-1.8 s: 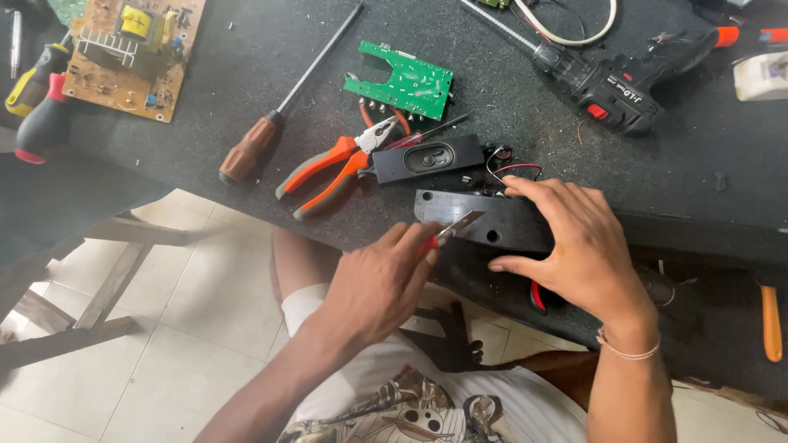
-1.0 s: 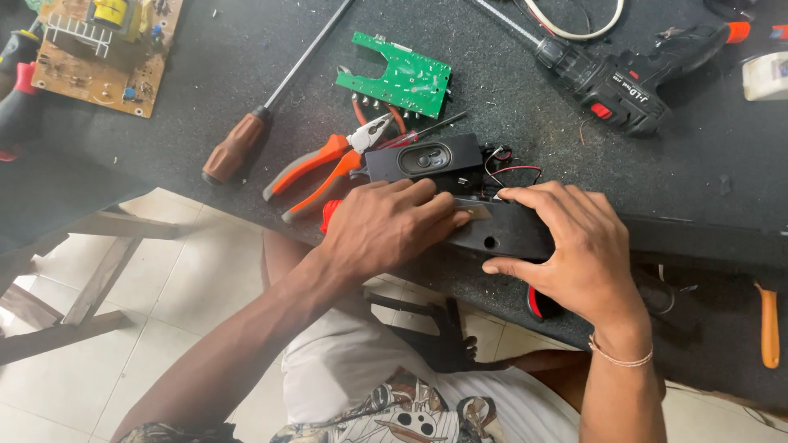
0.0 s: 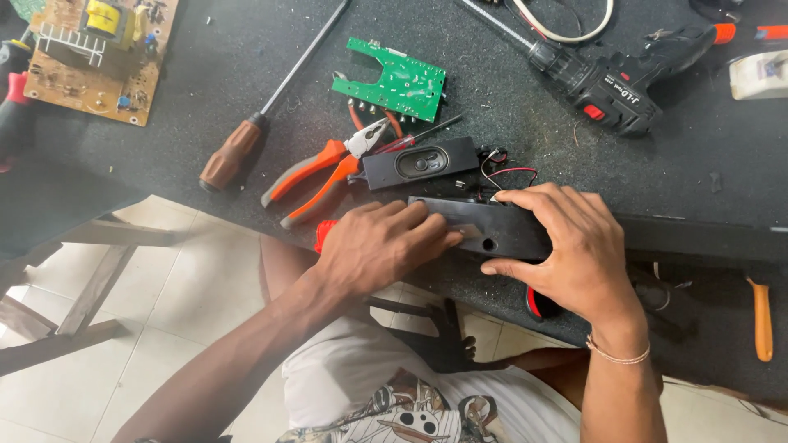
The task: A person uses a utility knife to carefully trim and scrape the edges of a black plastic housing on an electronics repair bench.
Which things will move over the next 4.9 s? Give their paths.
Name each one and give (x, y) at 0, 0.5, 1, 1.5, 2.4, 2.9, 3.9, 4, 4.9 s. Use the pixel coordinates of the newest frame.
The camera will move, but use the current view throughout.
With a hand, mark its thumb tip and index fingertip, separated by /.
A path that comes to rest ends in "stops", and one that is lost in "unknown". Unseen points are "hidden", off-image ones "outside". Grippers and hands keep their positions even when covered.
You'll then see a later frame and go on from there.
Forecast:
red utility knife: (398, 234) (399, 252) (398, 253) (406, 271) (396, 237) (420, 370) (389, 301) (392, 302) (400, 320)
curved black plastic housing: (492, 228) (492, 230) (490, 229) (489, 227) (489, 227) (487, 233) (485, 265) stops
left hand: (457, 235)/(423, 236) (458, 252)/(427, 252) (451, 246)/(418, 252) (463, 262)/(426, 272) (410, 225)/(384, 246) (418, 314)/(435, 346) (397, 288)/(404, 314) (400, 289)/(401, 315) (405, 287)/(404, 314)
right hand: (477, 266)/(502, 200) (478, 267)/(501, 200) (475, 266)/(500, 200) (481, 264)/(501, 200) (477, 261)/(500, 196) (476, 270)/(498, 204) (481, 305)/(496, 239) stops

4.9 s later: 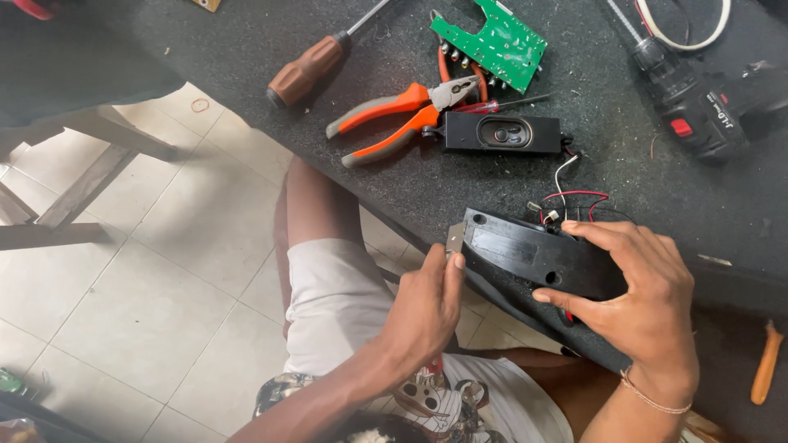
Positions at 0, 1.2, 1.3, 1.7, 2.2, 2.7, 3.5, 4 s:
left hand: (458, 257)/(448, 284) (467, 266)/(455, 295) (457, 257)/(444, 287) (462, 266)/(450, 291) (464, 270)/(450, 293) (460, 267)/(458, 288) stops

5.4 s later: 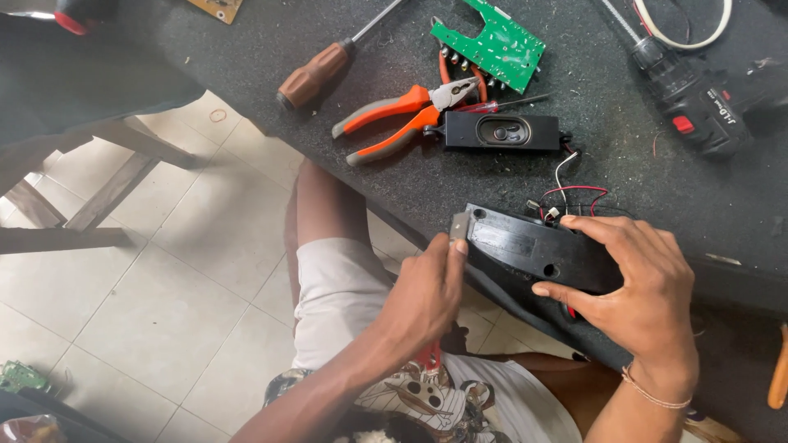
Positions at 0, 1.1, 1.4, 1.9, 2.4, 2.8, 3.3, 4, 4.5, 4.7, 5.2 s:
red utility knife: (443, 290) (441, 289) (457, 302) (465, 306) (455, 300) (465, 304) (457, 297) (471, 300) (478, 305) (473, 301) (485, 298)
left hand: (462, 242)/(461, 275) (455, 249)/(446, 272) (467, 258)/(468, 279) (468, 269)/(479, 283) (462, 257)/(464, 275) (474, 262)/(476, 278) (467, 254)/(469, 268) (483, 263)/(473, 281) (493, 271)/(481, 284) (487, 265)/(474, 281) (502, 280)/(488, 291)

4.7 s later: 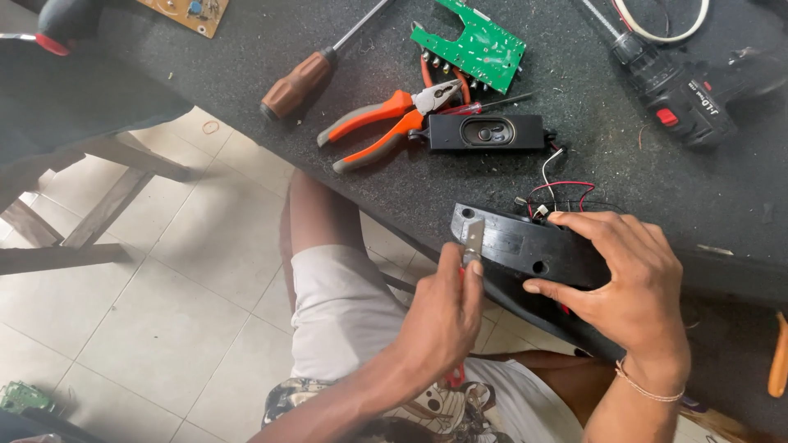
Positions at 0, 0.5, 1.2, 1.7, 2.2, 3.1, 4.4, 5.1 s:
red utility knife: (464, 300) (476, 297) (462, 295) (461, 291) (462, 283) (472, 292) (471, 284) (487, 287)
left hand: (477, 264)/(465, 281) (492, 278)/(479, 290) (475, 257)/(473, 263) (474, 253)/(468, 270) (474, 252)/(462, 263) (492, 267)/(478, 276) (491, 261)/(474, 271) (510, 269)/(489, 274)

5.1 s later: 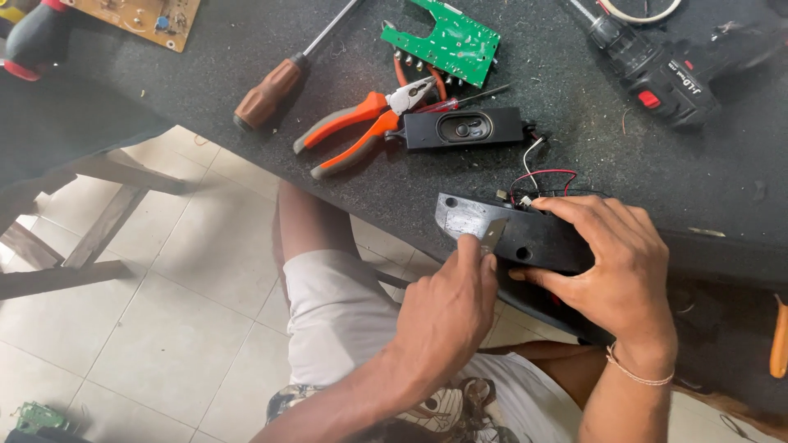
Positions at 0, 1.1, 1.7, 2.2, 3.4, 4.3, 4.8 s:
red utility knife: (472, 283) (441, 279) (435, 272) (449, 265) stops
left hand: (494, 264)/(473, 270) (475, 270)/(454, 266) (470, 267)/(449, 261) (488, 253)/(466, 248) (477, 247)/(461, 259) stops

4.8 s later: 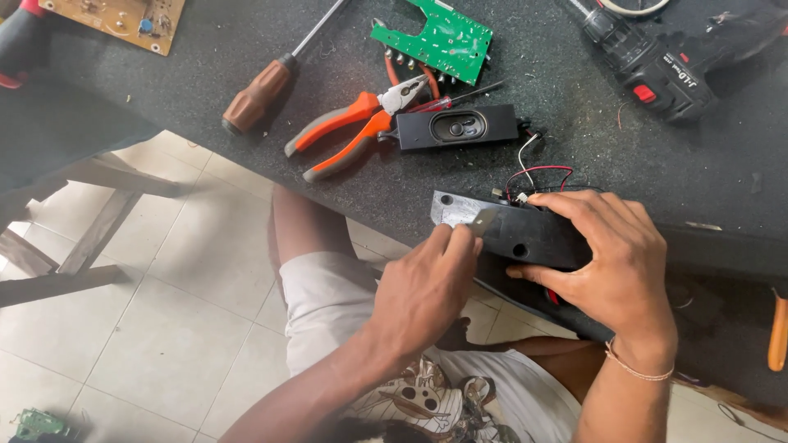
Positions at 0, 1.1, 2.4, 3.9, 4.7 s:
red utility knife: (451, 265) (441, 214) (442, 219) (440, 211) (431, 239)
left hand: (476, 249)/(458, 256) (469, 224)/(478, 212) (472, 225)/(489, 212) (485, 216)/(476, 208) (457, 244)/(473, 234)

